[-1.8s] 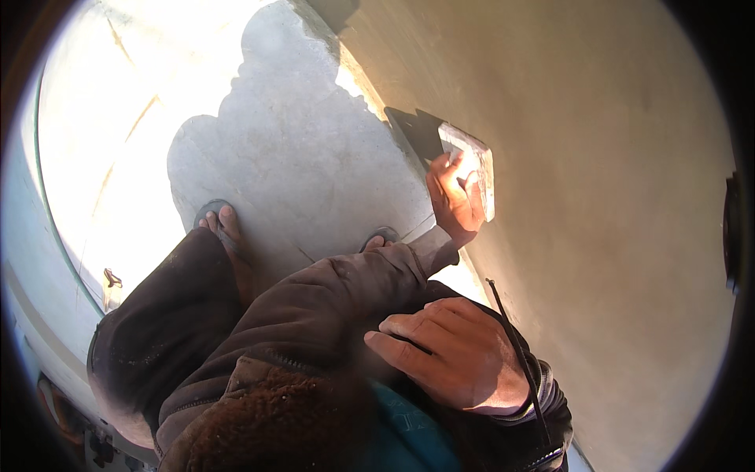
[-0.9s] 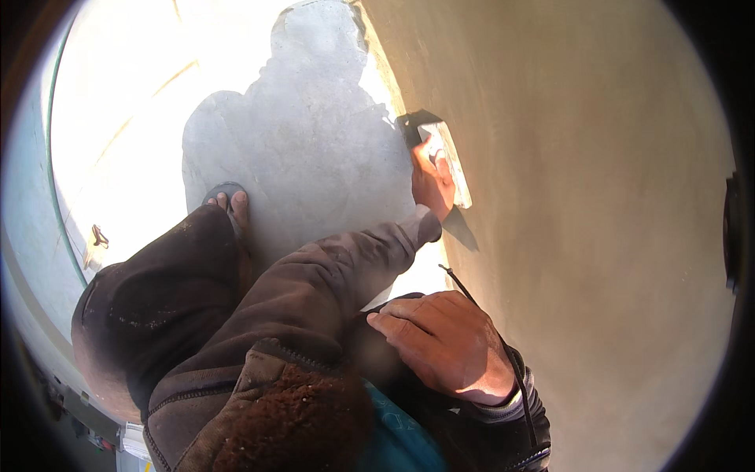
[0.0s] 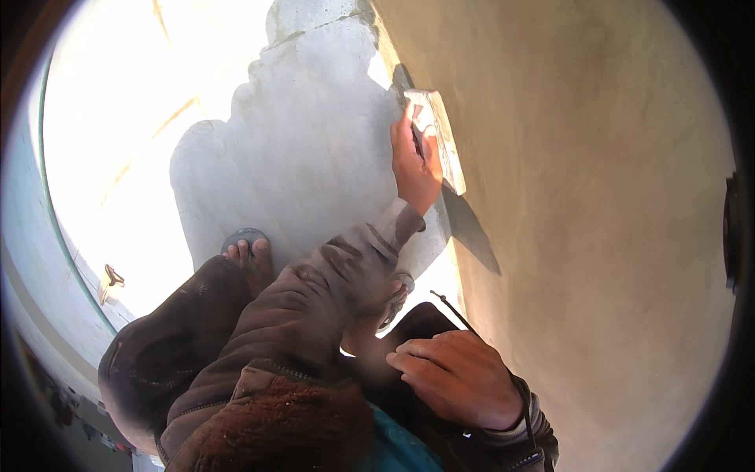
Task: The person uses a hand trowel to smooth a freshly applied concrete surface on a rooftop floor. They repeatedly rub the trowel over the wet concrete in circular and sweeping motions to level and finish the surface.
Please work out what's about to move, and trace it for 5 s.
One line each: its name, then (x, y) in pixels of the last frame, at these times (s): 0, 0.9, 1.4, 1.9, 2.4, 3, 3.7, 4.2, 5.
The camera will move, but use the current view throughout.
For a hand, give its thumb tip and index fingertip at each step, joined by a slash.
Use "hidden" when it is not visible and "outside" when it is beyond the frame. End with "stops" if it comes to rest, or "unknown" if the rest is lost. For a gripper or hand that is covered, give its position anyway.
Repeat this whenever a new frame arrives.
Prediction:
rectangular hand float trowel: (435, 139) (414, 55) (419, 49) (448, 78) (477, 197) (451, 130) (447, 33) outside (477, 157)
left hand: (431, 134)/(410, 105) (401, 34)/(385, 21) (394, 7)/(384, 8) (425, 50)/(408, 33) (475, 198)/(455, 170) (442, 119)/(425, 95) (423, 8)/outside outside (473, 150)/(451, 118)
right hand: (412, 374)/(398, 359) (420, 394)/(411, 381) (424, 405)/(417, 396) (431, 425)/(421, 416) (430, 415)/(417, 408) (427, 405)/(413, 395) (434, 425)/(421, 414) (434, 427)/(417, 417) (386, 397)/(375, 398)

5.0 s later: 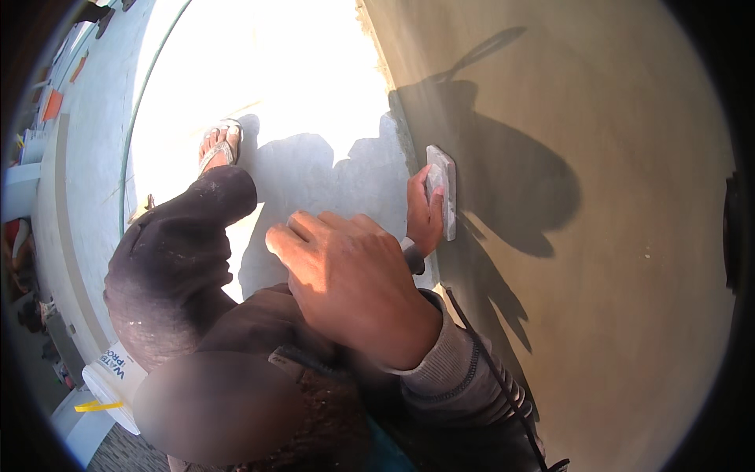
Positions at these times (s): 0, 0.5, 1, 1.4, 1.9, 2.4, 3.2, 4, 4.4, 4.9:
rectangular hand float trowel: (441, 189) (344, 4) outside (377, 17) outside outside outside (367, 4) outside (352, 13)
left hand: (436, 180)/(424, 159) (350, 6)/(349, 6) outside (375, 16)/(369, 11) outside outside outside (365, 10)/outside outside (348, 9)/(345, 5)
right hand: (300, 260)/(291, 247) (326, 215)/(323, 183) (256, 111)/(261, 87) (255, 87)/(258, 63) (275, 87)/(274, 71) (279, 91)/(279, 77) (285, 81)/(286, 67) (271, 74)/(269, 67) (271, 87)/(268, 73) (270, 98)/(268, 78)

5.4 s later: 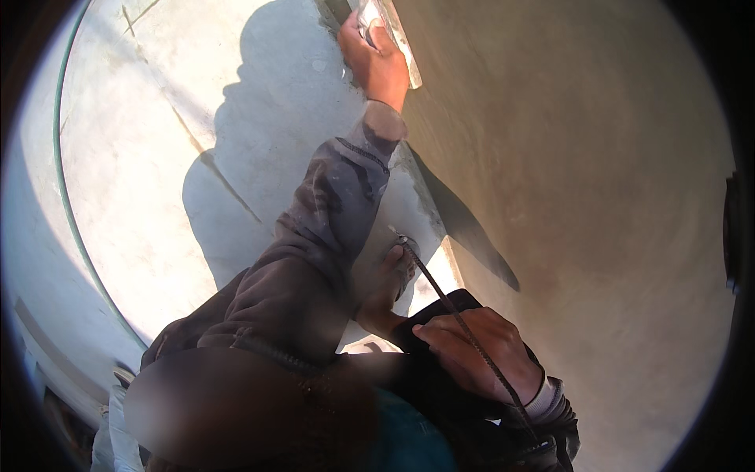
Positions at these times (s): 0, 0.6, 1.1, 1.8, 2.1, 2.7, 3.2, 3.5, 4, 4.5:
rectangular hand float trowel: (392, 35) (296, 38) (309, 22) (386, 126) (313, 120) (298, 27) outside (379, 76) (344, 5) outside
left hand: (378, 22)/(360, 17) (277, 26)/(290, 15) outside (381, 108)/(379, 100) (313, 109)/(324, 100) (276, 19)/(290, 15) outside (360, 54)/(348, 41) outside outside
right hand: (442, 352)/(423, 329) (420, 352)/(387, 331) (434, 359)/(400, 334) (416, 378)/(389, 359) (372, 377)/(367, 368) (324, 407)/(300, 392) (350, 317)/(306, 275) (288, 261)/(242, 198) (297, 350)/(262, 287) (273, 310)/(253, 268)

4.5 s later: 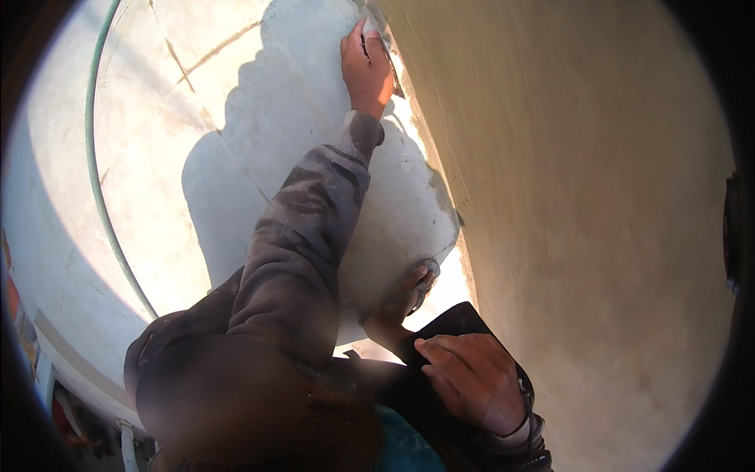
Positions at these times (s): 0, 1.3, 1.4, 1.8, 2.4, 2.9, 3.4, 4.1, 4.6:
rectangular hand float trowel: (386, 53) (367, 0) (374, 4) (380, 10) outside (399, 16) (405, 16) (440, 53) outside
left hand: (372, 36)/(360, 21) outside outside outside outside (391, 9)/(372, 4) (403, 9)/outside (434, 54)/(414, 38) outside
right hand: (433, 370)/(427, 348) (464, 330)/(449, 305) (468, 335)/(454, 309) (467, 338)/(455, 309) (478, 338)/(467, 311) (485, 335)/(474, 309) (483, 325)/(471, 300) (460, 287)/(443, 259) (464, 276)/(447, 249)

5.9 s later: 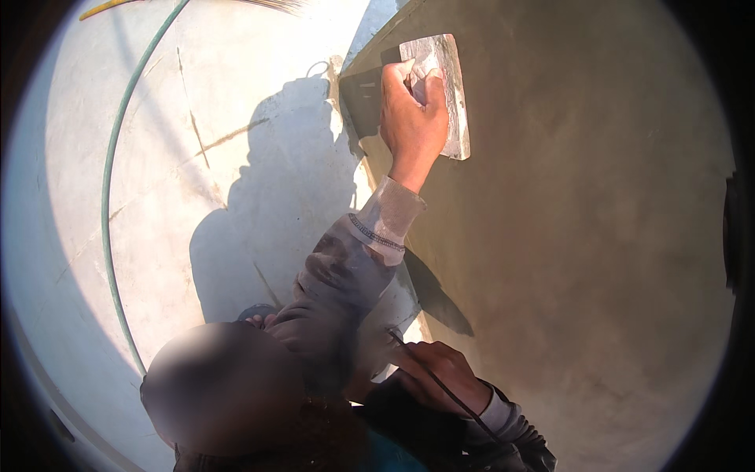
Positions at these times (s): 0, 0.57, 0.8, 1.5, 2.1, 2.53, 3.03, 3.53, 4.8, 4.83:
rectangular hand float trowel: (436, 94) (382, 77) (411, 54) (467, 258) (425, 96) (461, 145) (502, 167) (559, 151) (315, 87) (311, 81)
left hand: (434, 69)/(412, 63) (390, 61)/(380, 63) (406, 37)/(387, 38) (465, 267)/(457, 247) (403, 39)/(381, 36) (450, 158)/(433, 139) (496, 205)/(487, 176) (550, 186)/(543, 149) (253, 50)/(312, 21) (248, 45)/(313, 19)
right hand: (405, 378)/(390, 354) (405, 378)/(388, 358) (408, 389)/(390, 360) (402, 386)/(382, 366) (410, 402)/(391, 382) (410, 400)/(394, 381) (403, 406)/(393, 390) (395, 424)/(365, 415) (334, 190)/(306, 216) (330, 177)/(293, 195)

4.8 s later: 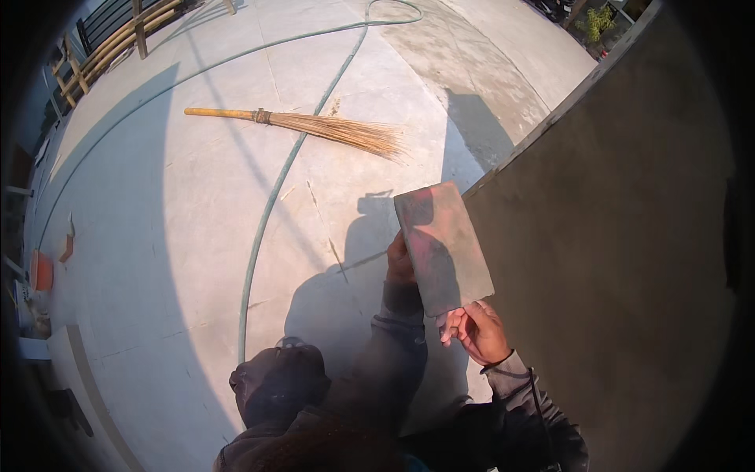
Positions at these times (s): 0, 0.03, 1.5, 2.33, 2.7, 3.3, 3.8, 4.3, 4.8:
rectangular hand float trowel: (444, 248) (443, 245) (346, 27) (433, 275) (407, 241) (451, 277) (472, 351) (503, 372) (506, 373)
left hand: (404, 220)/(435, 203) (403, 219)/(436, 204) (462, 75)/(474, 83) (484, 103)/(500, 118) (523, 64)/(538, 73) (533, 93)/(553, 111) (427, 208)/(443, 223) (436, 198)/(447, 201) (450, 237)/(457, 229)
right hand: (456, 301)/(441, 315) (455, 295)/(436, 305) outside (454, 290)/(461, 270) (414, 255)/(416, 249) (455, 294)/(453, 297) (477, 366)/(476, 366) (504, 389)/(503, 384) (506, 394)/(504, 398)

